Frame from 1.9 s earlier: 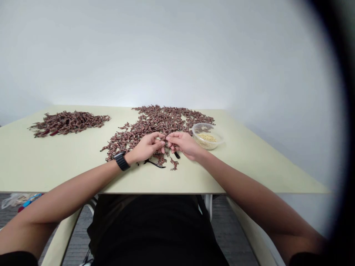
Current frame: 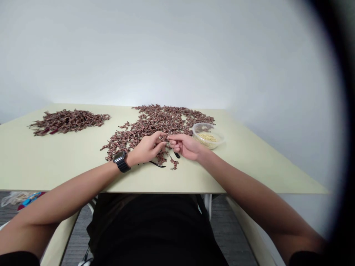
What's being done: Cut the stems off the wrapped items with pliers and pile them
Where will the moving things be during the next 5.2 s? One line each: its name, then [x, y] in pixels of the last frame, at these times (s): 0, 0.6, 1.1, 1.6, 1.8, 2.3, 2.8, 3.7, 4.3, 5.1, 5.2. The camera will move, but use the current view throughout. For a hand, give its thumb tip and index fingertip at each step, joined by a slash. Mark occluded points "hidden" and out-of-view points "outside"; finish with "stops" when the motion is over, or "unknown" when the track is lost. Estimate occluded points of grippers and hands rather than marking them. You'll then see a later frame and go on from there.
black-handled cutting pliers: [176, 154] [178, 141] [168, 133] [167, 135] [167, 137] [167, 141] [166, 136] [172, 133] [170, 139] stops
left hand: [166, 144]/[169, 137] [163, 134]/[159, 138] [166, 138]/[163, 145] [166, 139]/[156, 150] [168, 143]/[157, 152] [167, 139]/[158, 150] [167, 138]/[157, 148] [166, 139]/[163, 143] [161, 139]/[163, 142] [161, 138]/[159, 140] [161, 138]/[159, 141]
right hand: [168, 137]/[172, 140] [176, 141]/[182, 145] [177, 125]/[177, 135] [162, 149]/[170, 127] [164, 147]/[167, 132] [172, 135]/[173, 138] [165, 138]/[169, 130] [169, 139]/[171, 138] [171, 145]/[174, 143] stops

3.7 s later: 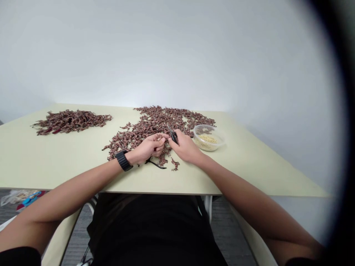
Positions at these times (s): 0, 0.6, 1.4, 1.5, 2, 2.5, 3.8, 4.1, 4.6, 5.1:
black-handled cutting pliers: [173, 134] [171, 140] stops
left hand: [168, 140]/[165, 144] [163, 139]/[165, 143] [162, 139]/[160, 141] [163, 139]/[160, 141] [164, 139]/[161, 143] [163, 138]/[167, 135] [162, 135]/[166, 137] [165, 138]/[167, 132] [161, 137]/[165, 127] [163, 136]/[166, 132]
right hand: [170, 140]/[173, 139] [172, 146]/[175, 144] [170, 148]/[174, 146] [170, 147]/[174, 146] [171, 148]/[174, 148] [171, 147]/[176, 148] [171, 146]/[174, 146] [169, 145]/[171, 148] [169, 144]/[172, 148] [171, 146]/[174, 145]

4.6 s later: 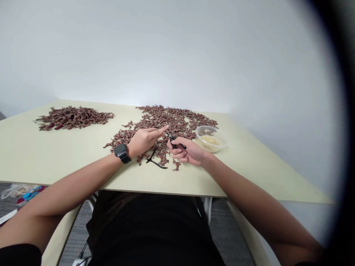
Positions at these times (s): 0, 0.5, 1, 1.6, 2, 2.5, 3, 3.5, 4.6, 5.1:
black-handled cutting pliers: [172, 140] [173, 139] [173, 139] [172, 139] [172, 140] [170, 138] [177, 135] [173, 138] [177, 133] [174, 138]

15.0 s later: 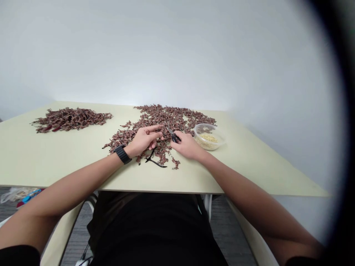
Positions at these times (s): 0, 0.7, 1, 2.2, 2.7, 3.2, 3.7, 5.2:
left hand: [163, 134]/[163, 125] [164, 135]/[165, 127] [163, 134]/[165, 127] [159, 146]/[159, 138] [162, 146]/[159, 140] [164, 132]/[166, 131] [163, 135]/[165, 128] [164, 136]/[168, 126]

